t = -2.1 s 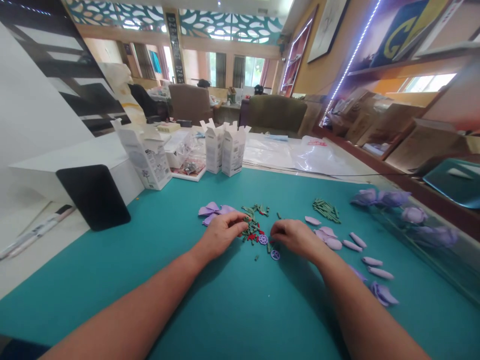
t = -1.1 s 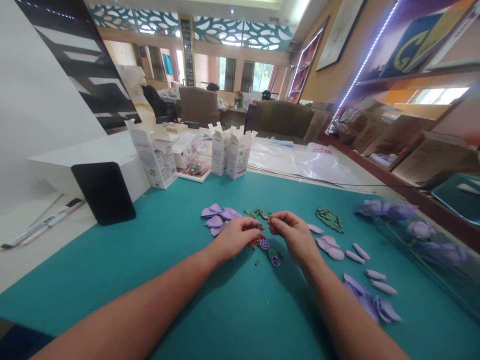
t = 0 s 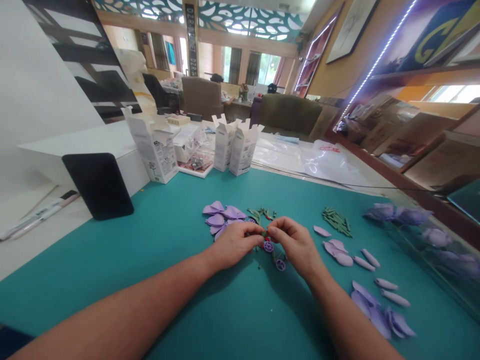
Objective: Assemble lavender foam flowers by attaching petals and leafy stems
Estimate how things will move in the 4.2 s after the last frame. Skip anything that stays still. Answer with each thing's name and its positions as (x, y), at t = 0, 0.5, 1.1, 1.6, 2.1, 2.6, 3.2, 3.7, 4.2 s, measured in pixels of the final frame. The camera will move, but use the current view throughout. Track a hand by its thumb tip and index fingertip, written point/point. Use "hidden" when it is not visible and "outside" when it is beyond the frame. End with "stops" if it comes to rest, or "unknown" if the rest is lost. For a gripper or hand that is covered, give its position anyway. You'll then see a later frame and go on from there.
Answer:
green stem segment: hidden hidden hidden hidden hidden (347, 203) (281, 220) (276, 226) (276, 229)
left hand: (263, 241)/(269, 241) (262, 238)/(266, 241) (262, 237)/(267, 242) (263, 232)/(267, 228) (263, 230)/(263, 225) (262, 231)/(264, 225) (264, 233)/(269, 227) (265, 234)/(270, 227) (265, 239)/(271, 231)
right hand: (269, 228)/(269, 234) (267, 230)/(268, 235) (265, 230)/(267, 237) (301, 216)/(295, 219) (355, 220)/(350, 216) (348, 211)/(343, 202) (281, 223)/(287, 217) (283, 221)/(282, 221) (285, 219)/(283, 222)

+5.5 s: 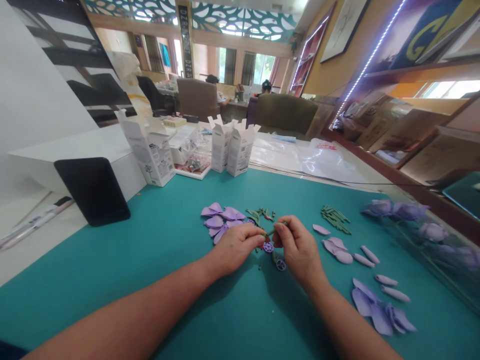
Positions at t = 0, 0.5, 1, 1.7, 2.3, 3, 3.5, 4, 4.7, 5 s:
green plastic stem assembly: (267, 236) (267, 235) (267, 229) (263, 220) (261, 219) (262, 220) (259, 223) (261, 229) (266, 232) (266, 232)
green stem segment: (272, 233) (271, 231) (274, 222) (270, 213) (267, 211) (268, 212) (262, 214) (269, 223) (272, 231) (272, 230)
left hand: (265, 238)/(269, 247) (265, 236)/(268, 246) (263, 235)/(268, 242) (260, 228)/(264, 234) (259, 225)/(263, 226) (259, 227)/(264, 230) (259, 237)/(263, 233) (260, 238)/(267, 235) (265, 235)/(269, 244) (264, 235)/(267, 248)
right hand: (277, 224)/(275, 230) (274, 225)/(270, 223) (284, 225)/(279, 220) (288, 222)/(278, 216) (266, 228)/(264, 218) (275, 230)/(276, 233) (277, 231)/(271, 227) (280, 220)/(279, 222) (277, 222)/(278, 229) (276, 222)/(277, 230)

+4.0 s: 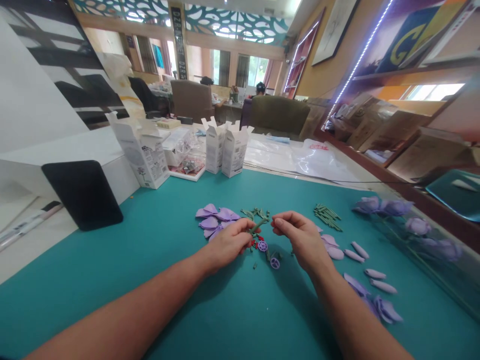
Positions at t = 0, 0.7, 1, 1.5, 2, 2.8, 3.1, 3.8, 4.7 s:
left hand: (254, 237)/(261, 235) (258, 234)/(262, 243) (257, 234)/(260, 247) (258, 235)/(261, 247) (258, 235)/(259, 247) (262, 233)/(257, 245) (262, 234)/(257, 243) (264, 235)/(261, 236) (258, 235)/(258, 236)
right hand: (273, 219)/(272, 221) (269, 221)/(271, 228) (268, 221)/(270, 229) (268, 223)/(270, 231) (266, 222)/(268, 232) (263, 224)/(266, 231) (263, 224)/(267, 231) (314, 208)/(309, 208) (340, 207)/(334, 202)

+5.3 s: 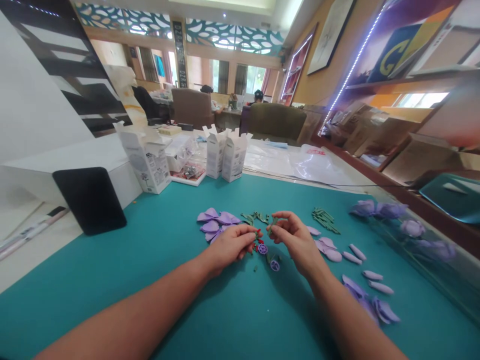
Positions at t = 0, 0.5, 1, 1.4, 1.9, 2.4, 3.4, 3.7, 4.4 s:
green plastic stem assembly: (257, 234) (256, 236) (258, 236) (259, 236) (260, 236) (259, 236) (261, 236) (261, 234) (253, 223)
green stem segment: (271, 226) (268, 229) (267, 229) (267, 229) (266, 230) (266, 230) (268, 227) (266, 228) (257, 217)
left hand: (256, 235)/(261, 237) (257, 239)/(259, 242) (258, 240)/(263, 242) (259, 240)/(263, 248) (259, 241)/(258, 255) (259, 240)/(256, 257) (261, 239)/(260, 253) (260, 240)/(260, 255) (253, 224)/(255, 236)

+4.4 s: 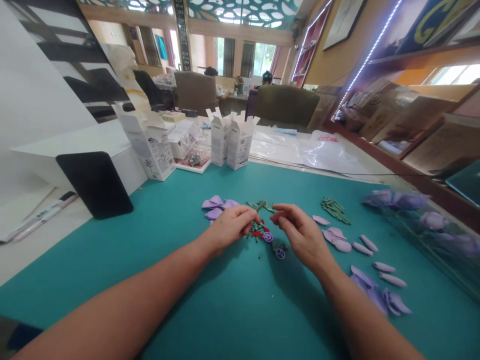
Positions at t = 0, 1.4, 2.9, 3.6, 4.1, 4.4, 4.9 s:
green plastic stem assembly: (259, 211) (257, 209) (265, 225) (266, 226) (265, 224) (265, 225) (262, 220)
left hand: (258, 212)/(260, 224) (256, 212)/(258, 220) (266, 227)/(263, 239) (266, 228)/(261, 242) (265, 228)/(259, 243) (265, 227)/(259, 242) (262, 222)/(266, 231)
right hand: (280, 218)/(272, 211) (274, 228)/(270, 230) (273, 219)/(272, 221) (270, 222)/(269, 225) (269, 222)/(268, 227) (271, 219)/(268, 221) (287, 263)/(288, 261)

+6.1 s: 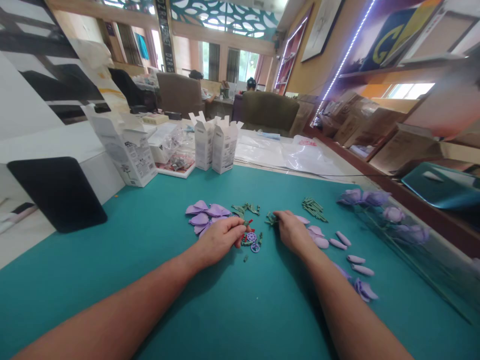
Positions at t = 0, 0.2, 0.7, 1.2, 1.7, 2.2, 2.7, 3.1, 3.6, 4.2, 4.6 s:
green stem segment: hidden hidden hidden hidden (308, 202) (274, 210) (259, 213) (258, 219) stops
left hand: (247, 226)/(247, 239) (247, 226)/(244, 239) (247, 228)/(242, 240) (247, 229)/(240, 241) (243, 226)/(247, 229) (244, 230)/(249, 228) (243, 230)/(249, 230) (243, 230)/(248, 230) (244, 230)/(249, 231) stops
right hand: (281, 222)/(270, 215) (281, 217)/(268, 209) (302, 213)/(302, 212) (304, 216)/(300, 216) (311, 209)/(305, 206) (271, 215)/(264, 207) (259, 216)/(255, 219) (255, 221)/(255, 218) (260, 215)/(268, 225) (265, 213)/(270, 224) (264, 213)/(270, 224)

